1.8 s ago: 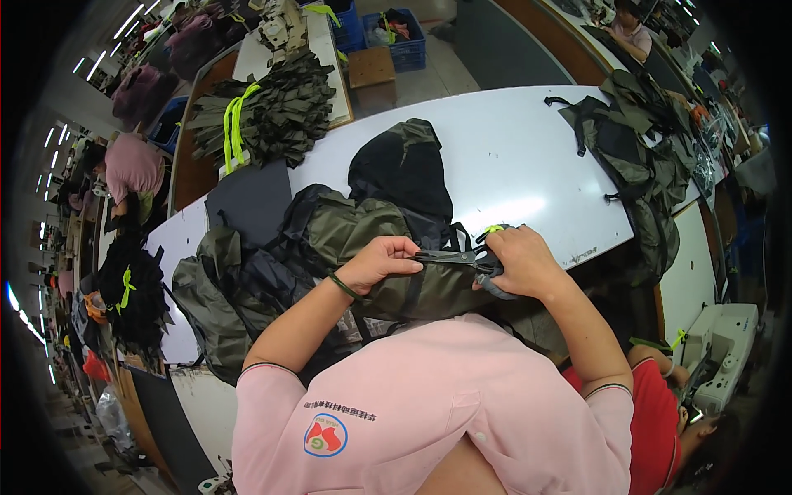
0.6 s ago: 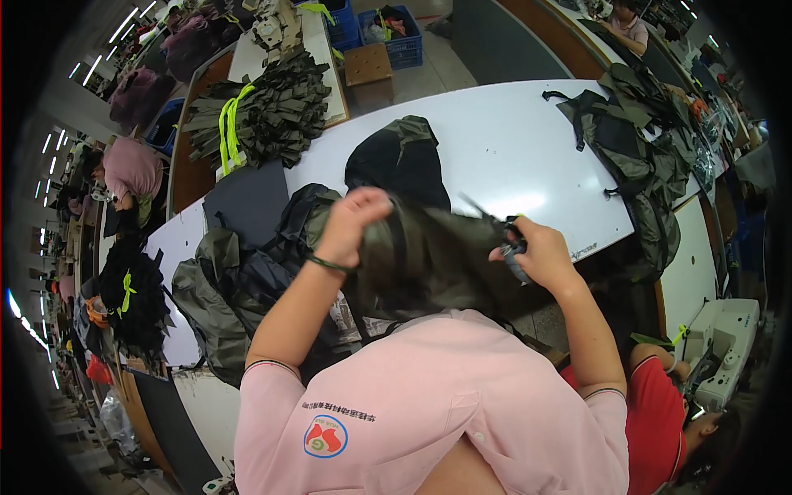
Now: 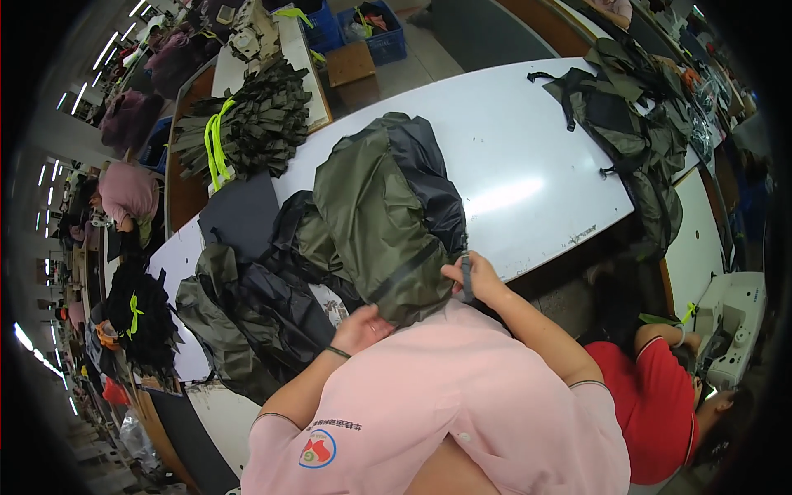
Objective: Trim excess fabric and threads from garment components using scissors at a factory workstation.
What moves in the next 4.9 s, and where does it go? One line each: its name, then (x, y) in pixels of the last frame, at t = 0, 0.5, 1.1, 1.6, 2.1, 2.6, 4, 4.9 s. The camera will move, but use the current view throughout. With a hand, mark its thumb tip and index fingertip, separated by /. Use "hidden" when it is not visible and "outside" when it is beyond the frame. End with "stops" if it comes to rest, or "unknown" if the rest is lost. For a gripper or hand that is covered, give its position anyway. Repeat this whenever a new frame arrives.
scissors with gray wrapped handles: (465, 264) (503, 261) (565, 271) (529, 243) (551, 264) (553, 265) (417, 250) (548, 220)
olive and black fabric bag shell: (386, 223) (402, 215) (447, 231) (433, 241) (413, 261) (420, 276) (240, 312) (240, 312)
olive and black fabric bag shell: (306, 239) (306, 239) (306, 239) (306, 239) (306, 239) (306, 239) (335, 267) (400, 269)
left hand: (366, 303)/(375, 302) (455, 246)/(463, 239) (450, 216)/(448, 213) (455, 233)/(453, 230) (373, 252)/(372, 238) (396, 264)/(394, 247) (238, 324)/(231, 333) (352, 235)/(347, 232)
right hand: (446, 271)/(459, 270) (481, 290)/(494, 276) (541, 294)/(554, 286) (516, 262)/(527, 243) (534, 296)/(545, 280) (542, 289)/(549, 277) (413, 270)/(418, 253) (531, 257)/(540, 239)

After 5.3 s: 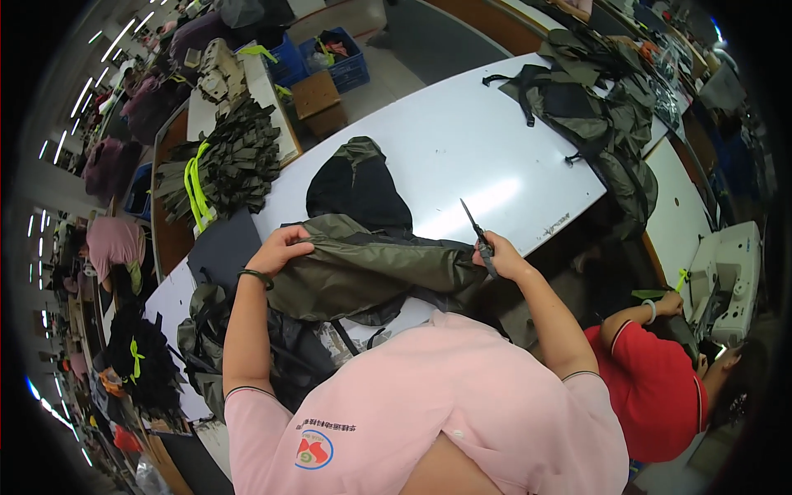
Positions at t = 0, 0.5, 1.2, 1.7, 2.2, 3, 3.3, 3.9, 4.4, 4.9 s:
scissors with gray wrapped handles: (481, 240) (476, 256) (464, 282) (448, 268) (403, 241) (483, 275) (502, 273) (497, 276) (496, 294) (498, 298)
olive and black fabric bag shell: (371, 270) (377, 259) (374, 259) (363, 262) (353, 266) (363, 262) (383, 260) (382, 265) (392, 263) (392, 264)
left hand: (314, 248)/(310, 249) (336, 265)/(326, 254) (326, 271)/(326, 272) (307, 265)/(305, 262) (314, 298)/(308, 286) (424, 295)/(425, 288) (427, 291)/(429, 287) (434, 300)/(435, 288) (438, 300)/(442, 289) (439, 301)/(443, 291)
right hand: (475, 261)/(480, 249) (469, 279)/(476, 263) (466, 296)/(466, 279) (442, 286)/(449, 270) (402, 258)/(408, 240) (462, 282)/(472, 274) (481, 279)/(492, 271) (491, 294)/(497, 284) (499, 322)/(515, 294) (502, 317)/(515, 295)

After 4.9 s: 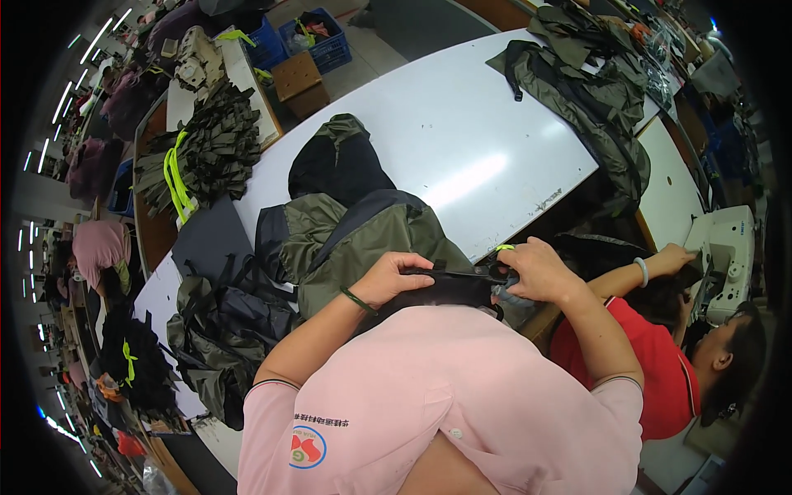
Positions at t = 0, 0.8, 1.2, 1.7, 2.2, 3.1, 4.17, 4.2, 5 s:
scissors with gray wrapped handles: (494, 277) (493, 273) (483, 249) (504, 209) (522, 199) (467, 231) (401, 269) (402, 270) (453, 213)
olive and black fabric bag shell: (377, 245) (376, 246) (391, 249) (382, 262) (393, 254) (370, 257) (360, 254) (361, 255) (269, 300)
left hand: (430, 283)/(434, 272) (433, 284)/(437, 276) (397, 306)/(393, 268) (372, 322)/(367, 305) (368, 307)/(369, 302) (326, 292)/(325, 284) (356, 292)/(354, 283) (357, 292)/(355, 283) (172, 317)/(172, 307)
right hand: (499, 298)/(512, 274) (497, 292)/(508, 267) (474, 260)/(482, 249) (486, 226)/(494, 224) (503, 212)/(512, 210) (465, 244)/(479, 232) (427, 279)/(423, 260) (429, 278)/(424, 259) (441, 238)/(458, 226)

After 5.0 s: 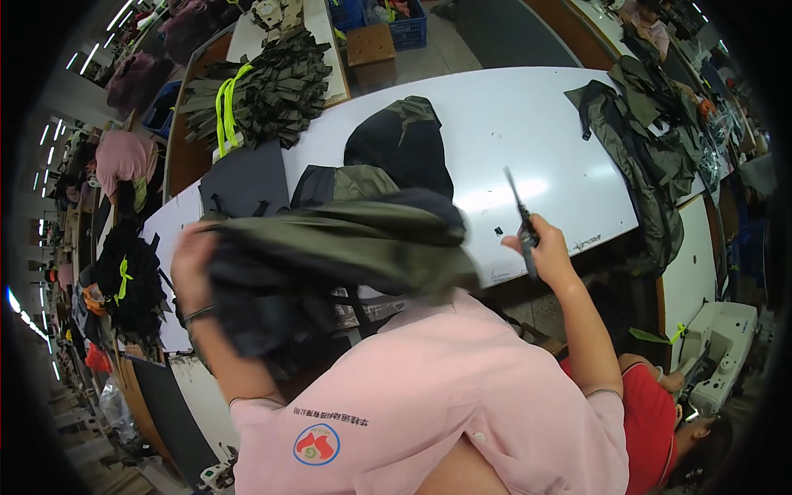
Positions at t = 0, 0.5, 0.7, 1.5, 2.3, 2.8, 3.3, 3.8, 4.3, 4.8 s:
scissors with gray wrapped handles: (525, 224) (402, 234) (402, 220) (642, 232) (545, 247) (480, 214) (530, 217) (480, 220) (496, 274) (522, 267)
olive and black fabric bag shell: (328, 260) (240, 292) stops
olive and black fabric bag shell: (346, 187) (354, 234) (355, 234) (456, 184) (458, 228) (431, 238) (441, 251) (416, 251) (428, 221) (463, 228)
left hand: (198, 252)/(200, 240) (253, 332)/(249, 328) (277, 283)/(269, 280) (409, 210)/(404, 185) (371, 235)/(369, 224) (348, 259)/(346, 247) (369, 248)/(365, 243) (356, 218)/(354, 211) (451, 282)/(451, 272) (472, 271)/(469, 269)
right hand: (507, 243)/(525, 237) (394, 251)/(411, 235) (398, 238)/(409, 225) (570, 261)/(590, 229) (529, 262)/(542, 249) (478, 221)/(482, 209) (520, 238)/(526, 229) (489, 228)/(488, 217) (501, 286)/(499, 268) (513, 277)/(519, 269)

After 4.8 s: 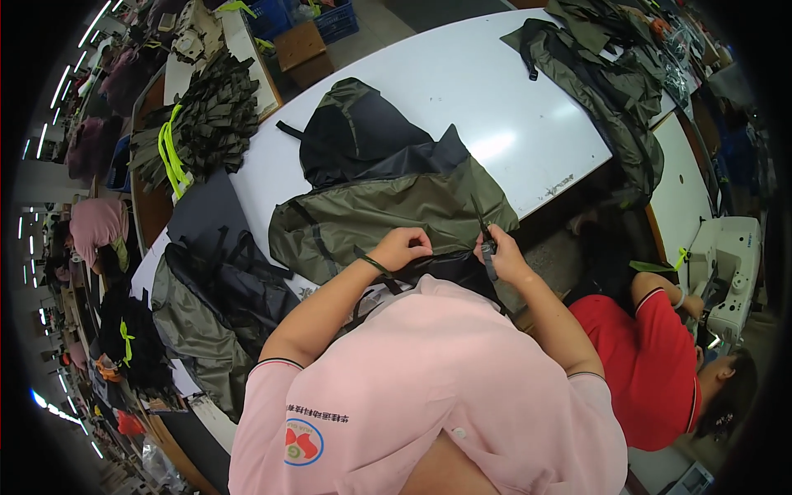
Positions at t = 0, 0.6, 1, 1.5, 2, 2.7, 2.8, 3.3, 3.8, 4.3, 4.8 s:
scissors with gray wrapped handles: (486, 239) (487, 255) (491, 260) (489, 262) (489, 262) (489, 266) (491, 264) (572, 242) (613, 269) (601, 223) (607, 242)
olive and black fabric bag shell: (396, 217) (372, 232) (374, 242) (374, 244) (383, 238) (386, 234) (390, 231) (523, 200) (642, 187) stops
left hand: (431, 255)/(427, 253) (447, 273)/(448, 268) (383, 294)/(373, 282) (353, 300)/(347, 286) (365, 268)/(366, 264) (377, 276)/(364, 264) (374, 263)/(370, 261) (484, 147)/(481, 157) (670, 143)/(664, 143) (644, 140)/(644, 143) (639, 147)/(639, 150)
right hand: (479, 251)/(483, 242) (473, 269)/(479, 259) (478, 270)/(484, 263) (483, 268)/(486, 264) (484, 272)/(486, 266) (487, 273)/(488, 266) (489, 270)/(490, 263) (573, 259)/(575, 245) (607, 269)/(610, 261) (599, 232)/(602, 223) (605, 245)/(608, 241)

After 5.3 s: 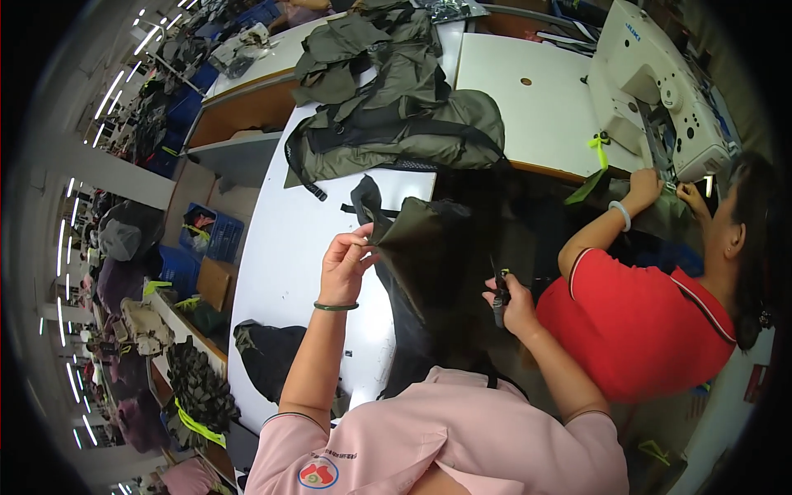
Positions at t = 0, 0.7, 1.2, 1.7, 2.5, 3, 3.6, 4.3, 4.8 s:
scissors with gray wrapped handles: (500, 290) (433, 293) (425, 328) (491, 303) (531, 279) (507, 300) (491, 321) (482, 333) (487, 341)
olive and black fabric bag shell: (415, 266) (411, 279) (441, 290) (484, 273) (496, 268) (484, 278) (470, 334) (496, 299) (499, 304)
left hand: (355, 244)/(359, 242) (351, 259)/(355, 257) (416, 253)/(419, 249) (472, 216)/(478, 215) (503, 206)/(509, 206) (485, 215)/(492, 216) (484, 288)/(467, 316) (493, 299)/(484, 289) (497, 295)/(487, 284)
right hand: (486, 295)/(497, 285) (416, 305)/(426, 294) (411, 332)/(424, 318) (473, 303)/(488, 296) (520, 278)/(534, 270) (497, 302)/(510, 293) (488, 328)/(498, 314) (484, 337)/(490, 329) (488, 344)/(493, 336)

